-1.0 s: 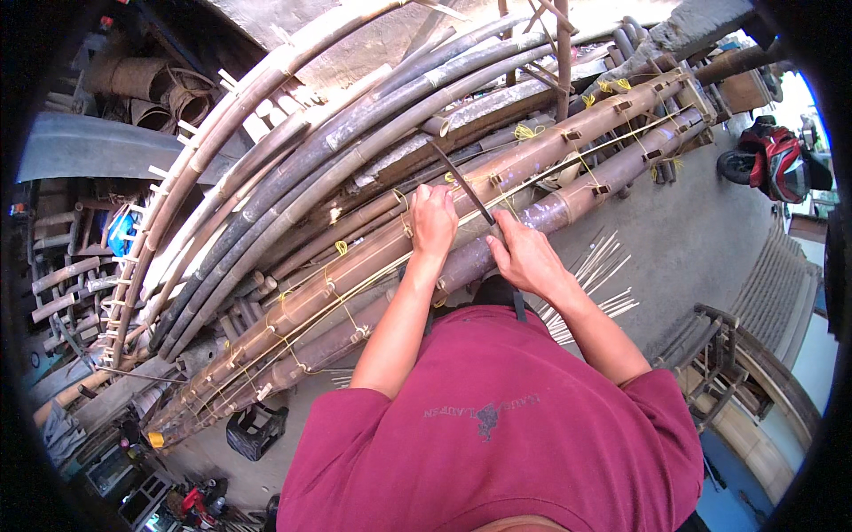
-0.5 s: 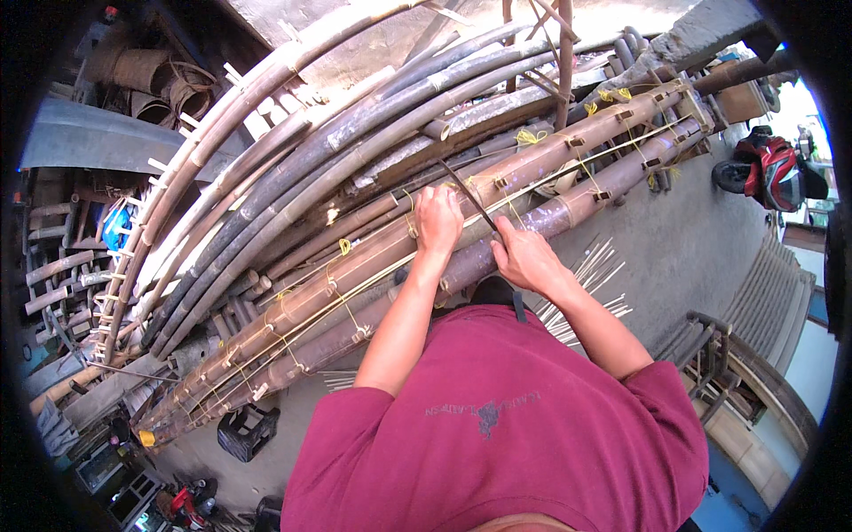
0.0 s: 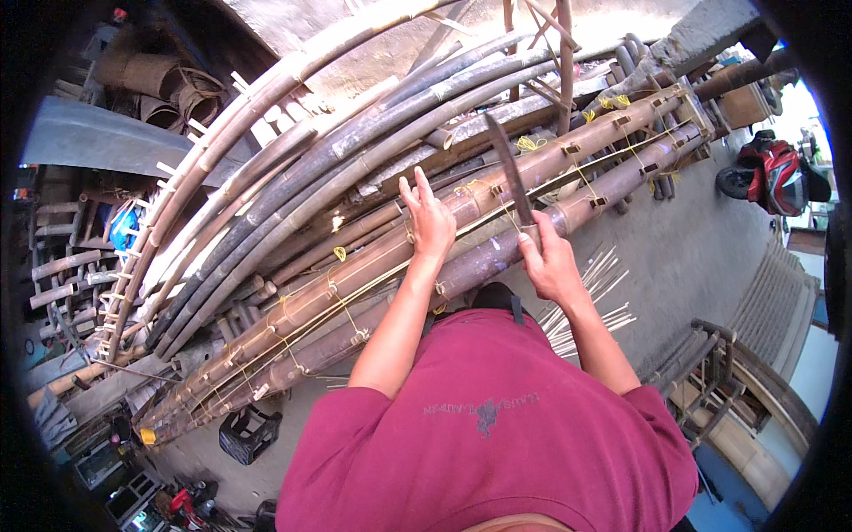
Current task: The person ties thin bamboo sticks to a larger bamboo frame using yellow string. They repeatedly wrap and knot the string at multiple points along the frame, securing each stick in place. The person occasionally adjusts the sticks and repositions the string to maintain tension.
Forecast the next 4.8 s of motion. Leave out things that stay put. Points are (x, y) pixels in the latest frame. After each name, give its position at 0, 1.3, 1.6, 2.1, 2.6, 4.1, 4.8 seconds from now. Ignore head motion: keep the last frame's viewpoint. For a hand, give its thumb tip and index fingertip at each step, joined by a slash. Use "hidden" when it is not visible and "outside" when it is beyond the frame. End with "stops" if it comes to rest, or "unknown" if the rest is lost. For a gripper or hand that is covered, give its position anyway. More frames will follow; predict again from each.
long dark knife: (513, 180) outside outside (232, 498) outside hidden hidden
yellow string bundle: hidden hidden hidden hidden hidden (469, 409) (335, 310)
left hand: (434, 201)/(415, 169) (315, 491)/(311, 489) (315, 480)/(319, 477) (314, 477)/(321, 476) outside (390, 395)/(374, 364) (407, 248)/(408, 236)
right hand: (525, 238)/(530, 216) (295, 452)/(300, 448) (266, 445)/(265, 437) (251, 428)/(241, 420) (309, 440)/(307, 441) (545, 343)/(540, 339) (362, 242)/(386, 234)

